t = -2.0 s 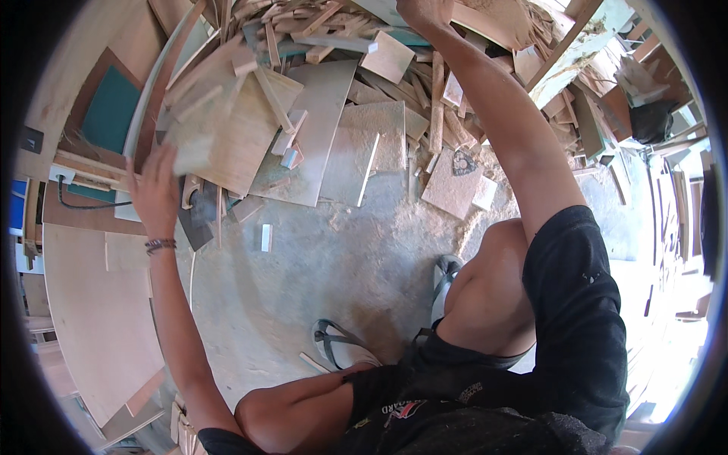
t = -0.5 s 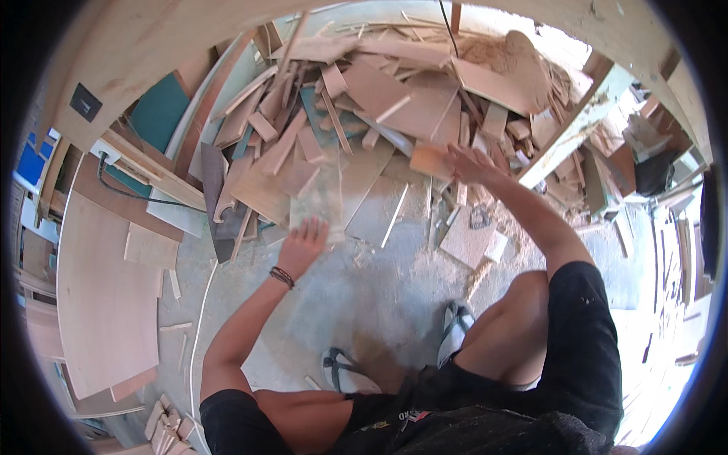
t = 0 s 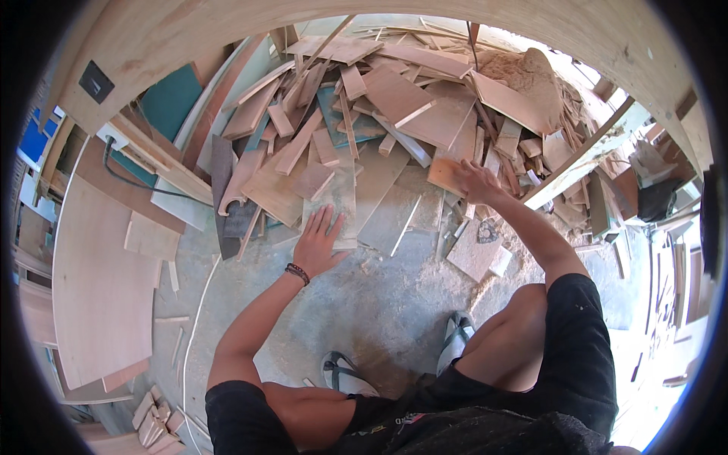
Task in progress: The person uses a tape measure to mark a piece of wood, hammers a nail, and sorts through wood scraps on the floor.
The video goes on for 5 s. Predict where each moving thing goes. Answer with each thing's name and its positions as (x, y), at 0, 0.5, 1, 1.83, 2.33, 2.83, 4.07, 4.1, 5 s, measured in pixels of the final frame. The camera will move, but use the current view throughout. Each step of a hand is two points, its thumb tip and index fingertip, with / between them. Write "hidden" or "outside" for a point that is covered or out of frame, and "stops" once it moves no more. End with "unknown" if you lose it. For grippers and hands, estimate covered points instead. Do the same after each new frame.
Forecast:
pale greenish plywood scrap: (330, 199) (322, 216) stops
small orange-brown wood block: (447, 175) (451, 175) (459, 170) (457, 171) (464, 161) (469, 161) hidden hidden hidden
left hand: (347, 251)/(341, 215) (353, 252)/(344, 214) (352, 249)/(349, 212) (353, 251)/(349, 213) (354, 244)/(351, 210) (364, 244)/(356, 211) outside outside outside
right hand: (468, 190)/(455, 174) (471, 181)/(461, 172) (471, 177)/(468, 172) (475, 183)/(462, 167) (469, 168)/(466, 164) (452, 154)/(454, 145) (518, 277)/(524, 258) (518, 283)/(522, 262) (121, 242)/(136, 238)

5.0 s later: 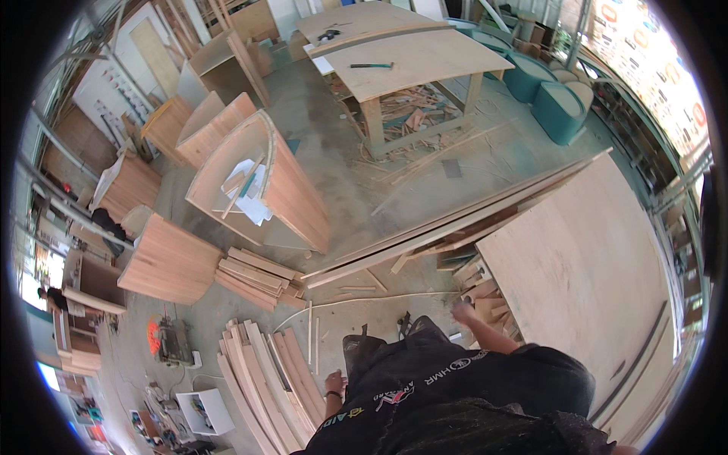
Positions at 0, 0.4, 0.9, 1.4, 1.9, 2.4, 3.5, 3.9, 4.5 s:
left hand: (346, 370)/(345, 372) (331, 354)/(330, 360) (320, 292)/(319, 297) (345, 300)/(343, 303) (351, 317)/(346, 314) (424, 302)/(418, 302) (516, 434)/(511, 428) (533, 432)/(527, 425) outside
right hand: (450, 315)/(454, 317) (427, 313)/(428, 315) (428, 362)/(425, 365) (408, 372)/(408, 375) (459, 361)/(457, 360) (402, 429)/(397, 428) outside outside outside

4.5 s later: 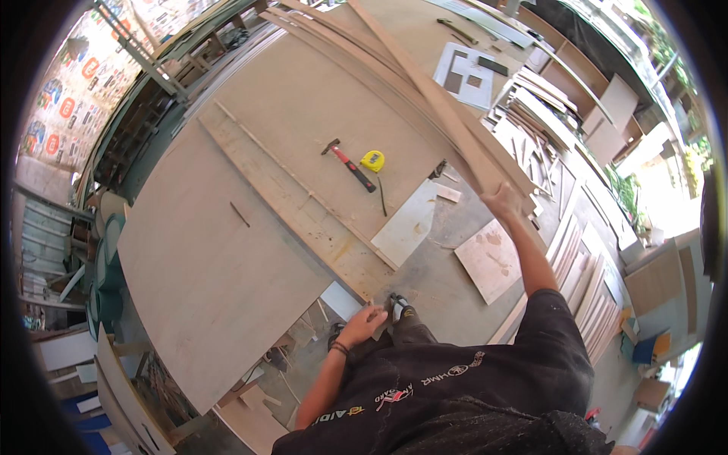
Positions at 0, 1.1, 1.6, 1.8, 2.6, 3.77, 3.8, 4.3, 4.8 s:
long thin plywood strip: (438, 100) (308, 166) (209, 342) (224, 364) (224, 352) (234, 325) (233, 325) (228, 331) (272, 254)
left hand: (385, 316)/(381, 308) (393, 235)/(396, 239) (262, 319)/(272, 318) (247, 340)/(261, 337) (230, 339)/(242, 336) (233, 322)/(246, 324) (232, 322)/(246, 324) (270, 350)/(283, 350) (362, 381)/(366, 382)
right hand: (486, 197)/(501, 188) (480, 321)/(489, 303) (383, 288)/(371, 267) (343, 292)/(325, 272) (283, 297)/(266, 280) (303, 253)/(294, 244) (302, 252)/(294, 244) (302, 250)/(294, 241) (296, 251)/(290, 244)

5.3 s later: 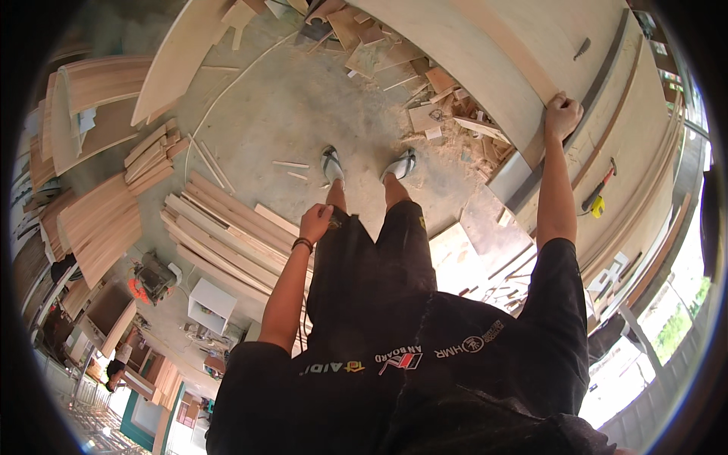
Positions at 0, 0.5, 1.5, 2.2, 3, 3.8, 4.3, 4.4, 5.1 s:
long thin plywood strip: (500, 36) (522, 39) outside outside outside outside (451, 4) (463, 9) outside
T-shaped wooden saw fence: (597, 108) (597, 108) (597, 108) (597, 108) (597, 108) (597, 108) (623, 152) (620, 150) (585, 125)
left hand: (330, 206)/(327, 209) (325, 208)/(323, 211) outside outside outside outside (451, 25)/(476, 1) (455, 31)/(481, 6) (495, 150)/(469, 148)
right hand: (561, 95)/(563, 101) (569, 100)/(572, 112) (560, 97)/(562, 101) (556, 90)/(555, 98) (563, 85)/(562, 91) (562, 114)/(571, 113) (541, 200)/(551, 199) (538, 205)/(549, 206) (590, 188)/(596, 190)

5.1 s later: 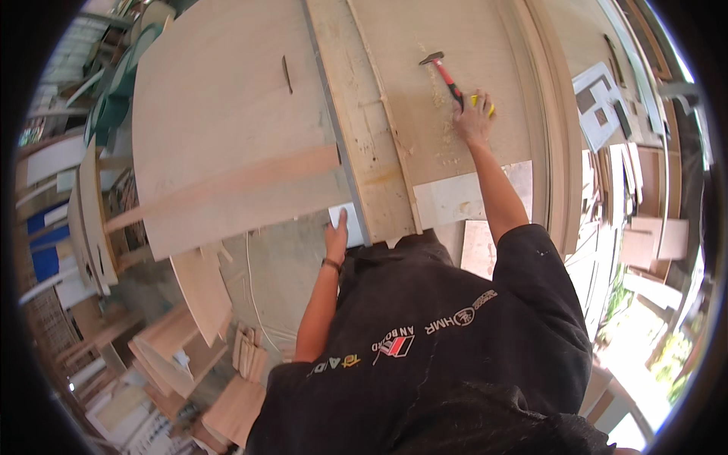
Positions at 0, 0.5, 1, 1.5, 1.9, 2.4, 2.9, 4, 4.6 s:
T-shaped wooden saw fence: (358, 102) (369, 122) (370, 139) (395, 111) (404, 119) (400, 95) (402, 71) (390, 49) (355, 108)
red and black hammer: (447, 80) (480, 79) (462, 129) (421, 163) (441, 161) (445, 133) outside outside (460, 29)
left hand: (342, 211)/(344, 219) (340, 212)/(340, 220) (388, 240)/(371, 247) (488, 217)/(480, 198) (493, 206)/(483, 200) (495, 204)/(481, 205) (489, 201)/(482, 208) (449, 216)/(438, 219) (334, 225)/(320, 229)
right hand: (456, 103)/(466, 93) (485, 100)/(495, 96) (461, 156)/(465, 166) (468, 172)/(450, 147) (486, 178)/(467, 155) (481, 148)/(465, 128) outside (448, 18)/outside (382, 165)/(391, 142)

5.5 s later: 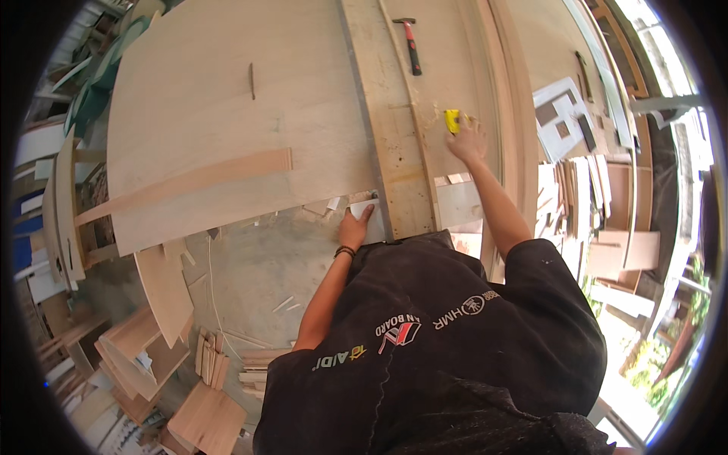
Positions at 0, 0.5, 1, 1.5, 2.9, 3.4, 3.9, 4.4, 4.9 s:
T-shaped wooden saw fence: (390, 108) (384, 71) (384, 71) (384, 71) (397, 70) (389, 76) (368, 83) (352, 86) (342, 90)
yellow tape measure: (454, 121) (417, 114) (380, 176) (301, 162) (209, 122) stops
left hand: (371, 208)/(356, 211) (367, 167)/(368, 174) (366, 159)/(370, 163) (315, 144)/(310, 149) (220, 118)/(212, 125) stops
right hand: (444, 134)/(458, 113) (412, 133)/(420, 103) (384, 186)/(380, 159) (334, 131)/(335, 133) (435, 144)/(446, 139) (428, 142)/(435, 140) (409, 145)/(417, 140) (393, 148)/(403, 142) (384, 149)/(393, 141)

